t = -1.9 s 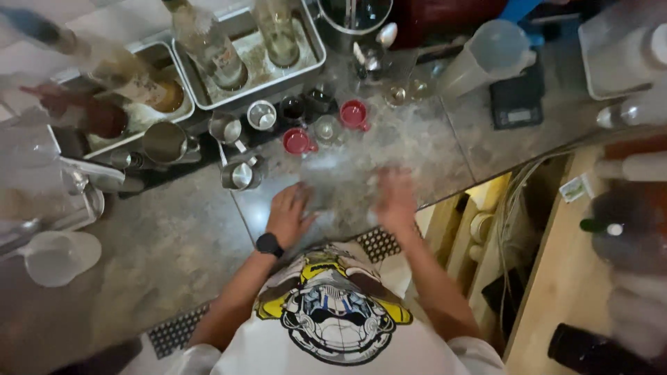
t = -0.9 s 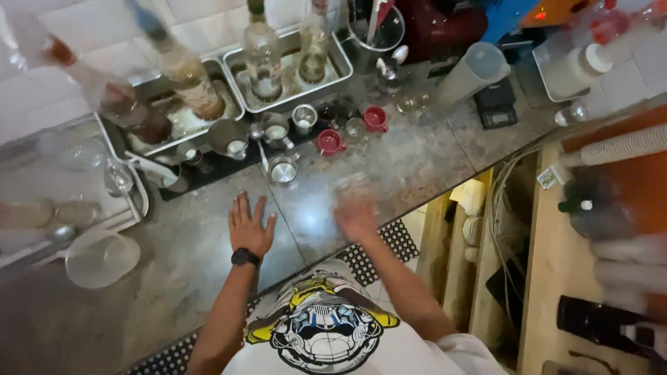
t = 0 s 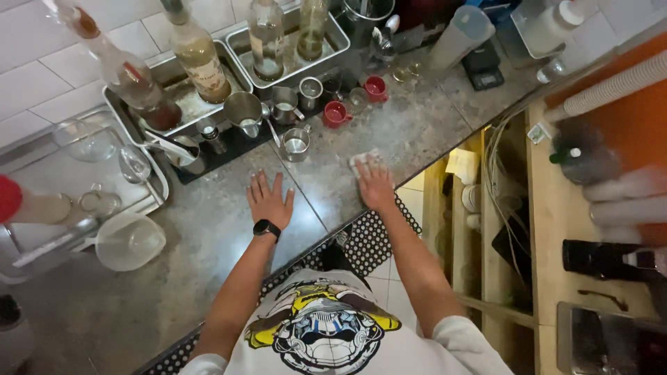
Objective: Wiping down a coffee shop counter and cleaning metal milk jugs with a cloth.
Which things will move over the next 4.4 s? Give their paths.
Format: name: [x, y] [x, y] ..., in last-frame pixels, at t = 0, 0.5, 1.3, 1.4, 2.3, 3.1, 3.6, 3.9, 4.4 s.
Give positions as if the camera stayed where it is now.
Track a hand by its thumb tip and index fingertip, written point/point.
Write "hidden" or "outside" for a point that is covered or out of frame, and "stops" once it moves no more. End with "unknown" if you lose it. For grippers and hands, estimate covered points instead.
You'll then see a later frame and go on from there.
green checked cloth: [366, 165] [359, 182] [369, 160] [337, 186] [374, 161] [414, 146] [403, 152] [359, 183] [385, 146]
right hand: [356, 180]/[353, 162] [352, 199]/[349, 181] [355, 180]/[355, 164] [332, 204]/[327, 191] [362, 174]/[360, 163] [400, 154]/[402, 142] [396, 168]/[392, 159] [358, 192]/[359, 190] [372, 162]/[375, 152]

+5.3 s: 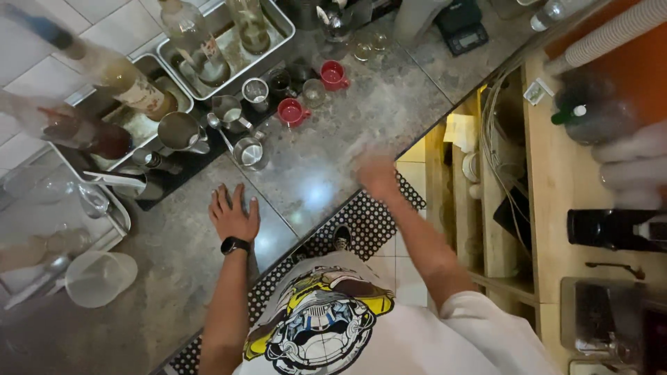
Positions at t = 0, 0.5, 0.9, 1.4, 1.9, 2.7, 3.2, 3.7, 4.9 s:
green checked cloth: [371, 152] [317, 192] [315, 160] [353, 145] [357, 156] [334, 170] [373, 148] [334, 164] [355, 135]
left hand: [255, 199]/[241, 183] [255, 199]/[241, 184] [255, 198]/[239, 184] [250, 200]/[236, 186] [247, 200]/[232, 184] [235, 207]/[225, 196] outside/[298, 294] unknown
right hand: [357, 167]/[353, 153] [316, 205]/[302, 190] [308, 177]/[305, 159] [335, 157]/[340, 137] [342, 173]/[346, 155] [318, 185]/[318, 168] [359, 162]/[362, 148] [333, 178]/[321, 162] [351, 147]/[350, 122]

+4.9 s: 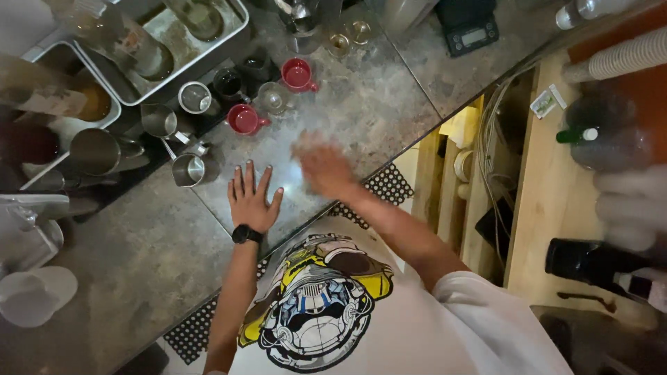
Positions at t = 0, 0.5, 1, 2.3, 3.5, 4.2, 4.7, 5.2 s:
green checked cloth: [311, 149] [394, 91] [372, 109] [358, 142] [328, 161] [364, 127] [403, 97] [402, 93]
right hand: [306, 161]/[304, 134] [378, 106]/[383, 82] [361, 122]/[372, 85] [353, 159]/[345, 139] [316, 168]/[322, 169] [343, 160]/[342, 135] [380, 110]/[384, 92] [386, 111]/[391, 114]

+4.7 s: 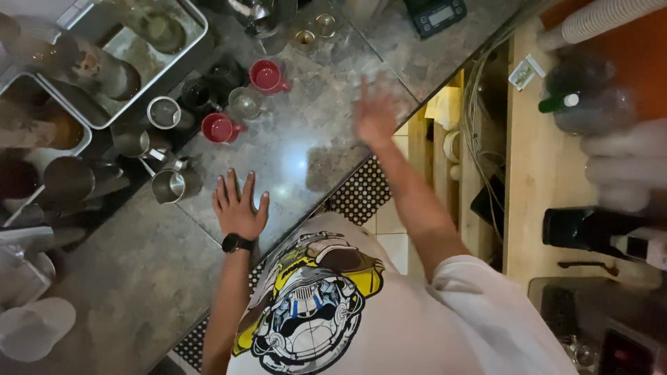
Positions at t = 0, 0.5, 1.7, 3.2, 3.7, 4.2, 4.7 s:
green checked cloth: [375, 94] [371, 91] [255, 217] [196, 251] [214, 239] [219, 248] [218, 256]
small steel milk jug: [173, 184] [173, 184] [173, 184] [189, 234] [189, 244] [186, 244] [183, 255]
left hand: [268, 195]/[253, 174] [266, 194]/[251, 174] [211, 200]/[166, 193] [197, 243]/[176, 215] [203, 257]/[171, 222] [204, 254]/[173, 225] [184, 260]/[169, 238]
right hand: [354, 110]/[355, 91] [358, 111]/[364, 113] [262, 237]/[240, 223] [199, 260]/[184, 245] [221, 247]/[211, 232] [228, 258]/[219, 236] [223, 264]/[212, 246]

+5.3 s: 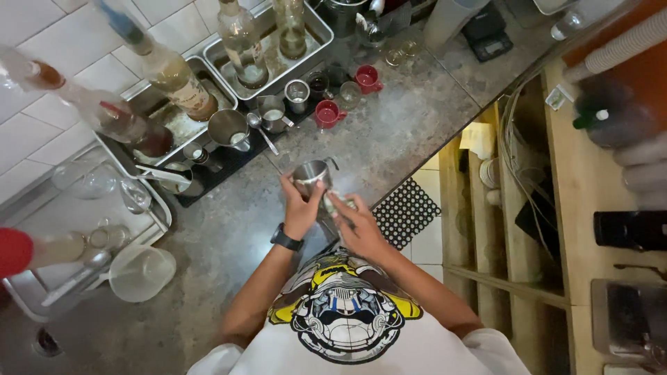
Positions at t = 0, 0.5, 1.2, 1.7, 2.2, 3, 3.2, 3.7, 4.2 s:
green checked cloth: [338, 204] [336, 195] [337, 204] [339, 198] [351, 193] [356, 214] [353, 209] [348, 203] [339, 188]
small steel milk jug: [312, 179] [307, 185] [309, 189] [318, 198] [314, 199] [335, 204] [332, 202] [319, 193] [302, 185]
left hand: [323, 179]/[295, 169] [317, 180]/[285, 172] [320, 189]/[297, 177] [329, 199]/[309, 185] [323, 199]/[303, 178] [347, 223]/[325, 187] [343, 221]/[324, 188] [334, 199]/[311, 173] [328, 195]/[289, 173]
right hand: [337, 213]/[331, 192] [336, 204]/[330, 179] [339, 207]/[332, 185] [341, 206]/[337, 185] [352, 195]/[345, 174] [352, 194]/[348, 192] [351, 191]/[345, 185] [345, 185]/[342, 177] [317, 197]/[335, 175]

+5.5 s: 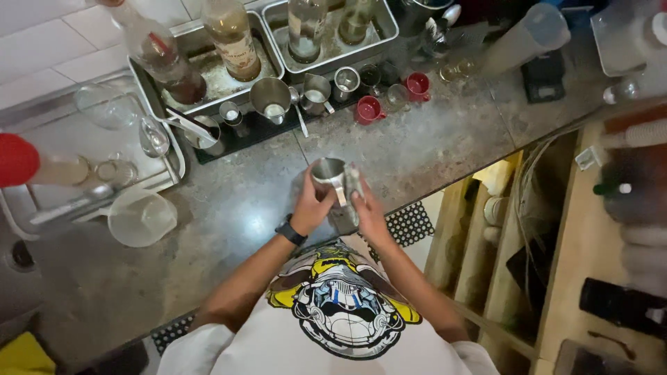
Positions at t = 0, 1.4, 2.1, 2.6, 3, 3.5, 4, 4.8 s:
green checked cloth: [353, 187] [358, 198] [353, 222] [352, 212] [344, 206] [341, 241] [343, 246] [354, 209]
small steel milk jug: [329, 177] [326, 208] [334, 226] [322, 212] [312, 202] [325, 214] [330, 225] [292, 192]
left hand: [339, 188]/[317, 154] [339, 217]/[331, 174] [350, 229]/[342, 203] [327, 226]/[323, 185] [331, 211]/[314, 179] [343, 239]/[329, 183] [344, 250]/[338, 200] [312, 202]/[287, 170]
right hand: [350, 190]/[356, 174] [361, 207]/[350, 186] [362, 195]/[336, 198] [330, 224]/[349, 194] [338, 218]/[337, 198] [353, 193]/[327, 198] [359, 195]/[345, 200] [376, 200]/[360, 195]

